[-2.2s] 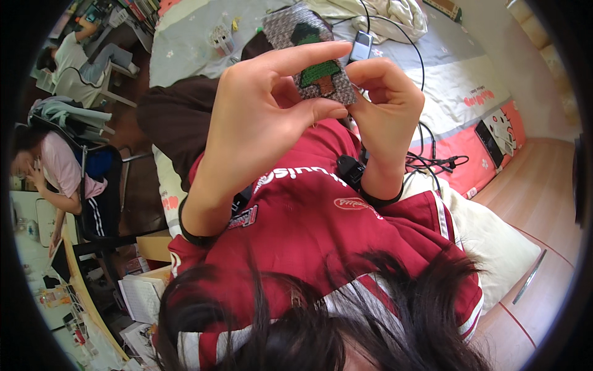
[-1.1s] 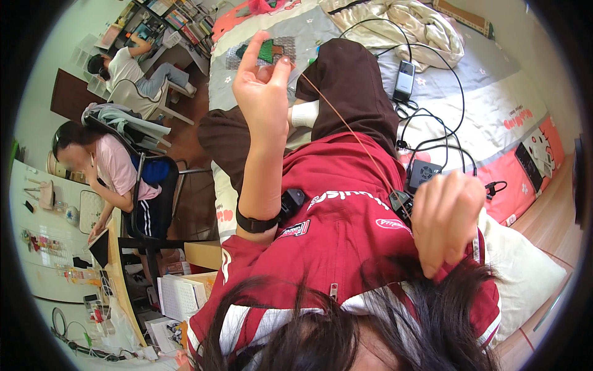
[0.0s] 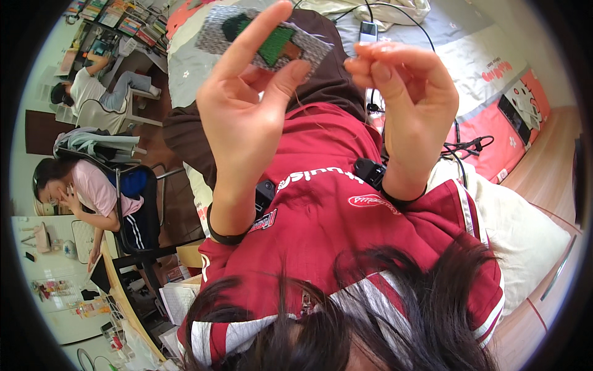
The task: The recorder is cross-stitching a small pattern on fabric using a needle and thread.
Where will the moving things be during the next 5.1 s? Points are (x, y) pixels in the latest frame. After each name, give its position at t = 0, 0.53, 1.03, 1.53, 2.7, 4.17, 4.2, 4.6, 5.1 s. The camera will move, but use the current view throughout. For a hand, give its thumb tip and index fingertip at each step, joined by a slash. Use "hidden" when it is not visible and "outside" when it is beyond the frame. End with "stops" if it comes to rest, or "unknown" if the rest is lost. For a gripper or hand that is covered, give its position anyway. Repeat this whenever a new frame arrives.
grey fabric with stitched tree: (267, 41) (161, 62) (255, 36) (277, 46) (275, 46) (309, 45) (308, 44) (284, 40) (292, 60)
sewing needle: (350, 58) (359, 64) (366, 69) (318, 77) hidden hidden hidden hidden hidden
brown embroidery thread: (313, 119) (301, 30) (317, 105) (329, 126) hidden (335, 137) (334, 139) hidden hidden
left hand: (315, 65)/(296, 2) (181, 51)/(157, 44) (281, 54)/(267, 12) (321, 71)/(305, 9) (308, 78)/(300, 22) (326, 94)/(336, 40) (325, 93)/(337, 40) (304, 65)/(325, 42) (295, 61)/(311, 41)
right hand: (384, 64)/(378, 48) (495, 72)/(499, 48) (405, 55)/(412, 22) (346, 80)/(337, 70) unknown

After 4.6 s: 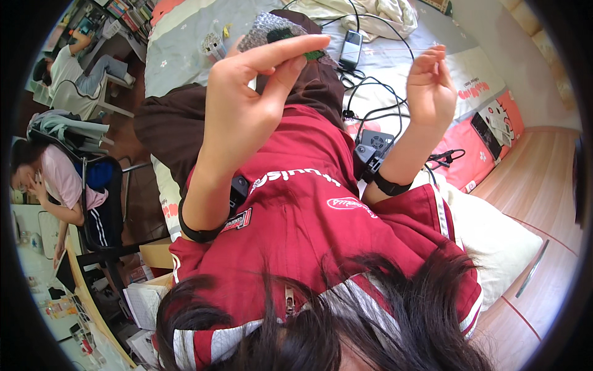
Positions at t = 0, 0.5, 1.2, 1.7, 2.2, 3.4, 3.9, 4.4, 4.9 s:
grey fabric with stitched tree: (283, 36) (286, 57) (270, 41) (274, 39) (280, 39) (277, 39) (275, 39) (280, 42) (283, 41)
left hand: (297, 64)/(322, 44) (290, 58)/(309, 41) (311, 78)/(324, 45) (319, 88)/(323, 40) (317, 88)/(327, 45) (314, 88)/(323, 46) (314, 88)/(322, 45) (311, 92)/(324, 50) (313, 93)/(327, 51)
right hand: (439, 58)/(435, 49) (484, 110)/(486, 88) (321, 72)/(314, 58) (328, 82)/(324, 68) (328, 82)/(322, 69) (330, 88)/(323, 70) (330, 95)/(320, 70) (332, 92)/(320, 77) (334, 89)/(322, 79)

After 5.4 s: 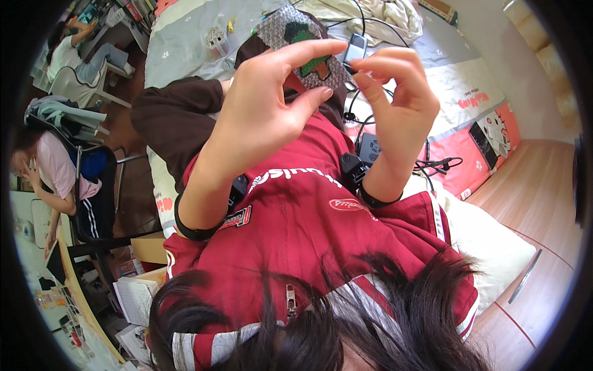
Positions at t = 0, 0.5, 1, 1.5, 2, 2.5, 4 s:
grey fabric with stitched tree: (302, 40) (300, 43) (260, 31) (280, 32) (290, 37) (291, 35) (314, 48)
sewing needle: (347, 66) hidden hidden hidden (328, 76) (329, 73) hidden
brown embroidery thread: hidden (344, 94) (333, 60) (335, 98) (325, 119) (330, 118) hidden
left hand: (318, 90)/(339, 49) (323, 85)/(342, 49) (283, 61)/(295, 26) (307, 71)/(316, 44) (318, 84)/(327, 46) (317, 83)/(330, 47) (322, 102)/(351, 53)
right hand: (355, 69)/(365, 54) (441, 90)/(439, 86) (520, 149)/(511, 155) (435, 77)/(440, 62) (347, 91)/(348, 83) (345, 88)/(351, 83) (343, 74)/(316, 66)

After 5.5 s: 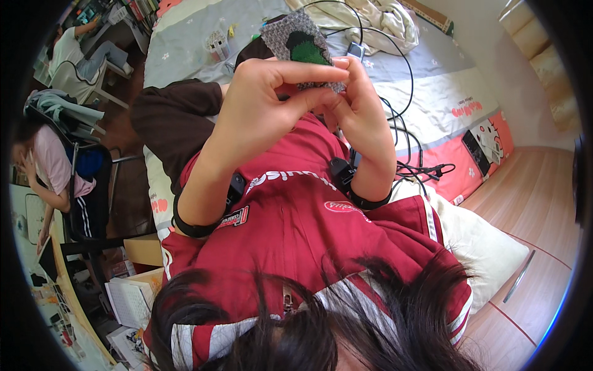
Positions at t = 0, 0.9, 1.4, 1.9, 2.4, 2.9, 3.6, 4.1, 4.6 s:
grey fabric with stitched tree: (302, 50) (300, 51) (301, 52) (302, 52) (305, 52) (298, 47) (300, 48) (294, 41) (302, 48)
sewing needle: hidden hidden hidden hidden hidden hidden (347, 70) (312, 73) hidden
brown embroidery thread: hidden (298, 131) (301, 138) (299, 137) (299, 135) hidden hidden (315, 101) (318, 110)
left hand: (325, 98)/(340, 77) (325, 101)/(343, 64) (329, 106)/(347, 66) (328, 106)/(347, 68) (325, 107)/(346, 68) (307, 95)/(330, 57) (319, 94)/(337, 48) (310, 74)/(320, 26) (318, 83)/(331, 38)
right hand: (327, 92)/(324, 64) (332, 96)/(332, 88) (334, 98)/(333, 87) (337, 97)/(336, 87) (337, 97)/(336, 87) (340, 83)/(344, 73) (348, 72)/(353, 63) (322, 82)/(322, 78) (329, 82)/(336, 69)

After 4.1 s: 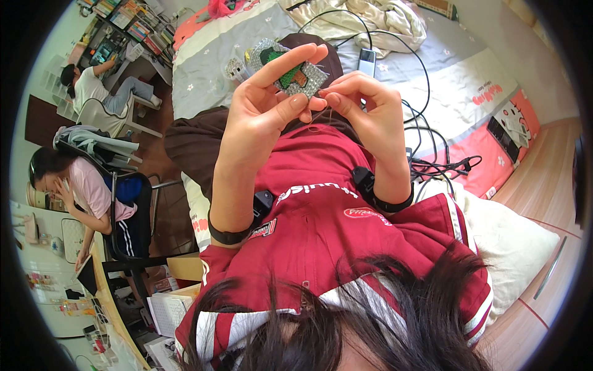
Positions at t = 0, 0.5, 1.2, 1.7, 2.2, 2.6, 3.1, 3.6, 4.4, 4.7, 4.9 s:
grey fabric with stitched tree: (289, 69) (297, 73) (304, 79) (299, 78) (302, 70) (250, 59) (219, 68) (274, 67) (290, 80) stops
sewing needle: (317, 92) hidden hidden hidden hidden hidden hidden (333, 93) (323, 95) stops
brown embroidery thread: (324, 117) (326, 125) (322, 125) (319, 125) (320, 105) (320, 87) (317, 88) (316, 144) (321, 143) stops
left hand: (308, 96)/(310, 49) (317, 102)/(322, 57) (323, 111)/(329, 66) (324, 108)/(327, 64) (327, 113)/(339, 71) (293, 76)/(285, 40) (261, 63)/(253, 39) (314, 95)/(313, 57) (319, 102)/(314, 53) stops
right hand: (327, 98)/(327, 94) (330, 98)/(335, 84) (328, 103)/(330, 93) (334, 94)/(338, 83) (333, 103)/(333, 99) (458, 119)/(448, 117) (499, 126)/(503, 114) (344, 103)/(346, 89) (332, 104)/(339, 100) (335, 105)/(339, 101) (338, 105)/(341, 100)

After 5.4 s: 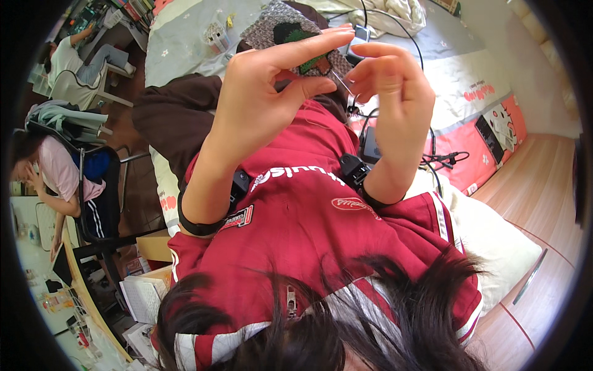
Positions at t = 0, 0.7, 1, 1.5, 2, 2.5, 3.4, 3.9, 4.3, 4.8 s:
grey fabric with stitched tree: (296, 37) (308, 48) (299, 44) (306, 52) (298, 45) (291, 39) (294, 41) stops
brown embroidery thread: (352, 101) (343, 69) (341, 62) (342, 75) (342, 94) (331, 100) (295, 119) (297, 119) (303, 121) (303, 122)
left hand: (321, 84)/(347, 35) (328, 96)/(351, 48) (329, 102)/(344, 47) (333, 111)/(349, 54) (333, 94)/(349, 57) (330, 90)/(341, 47) (332, 95)/(346, 50) (332, 97)/(347, 47) stops
right hand: (376, 56)/(356, 55) (356, 45)/(336, 45) (408, 49)/(406, 42) (447, 81)/(450, 80) (439, 58)/(435, 56) (333, 85)/(329, 74) (336, 81)/(332, 68) (338, 84)/(334, 68) (338, 83)/(336, 68) (343, 81)/(339, 68)

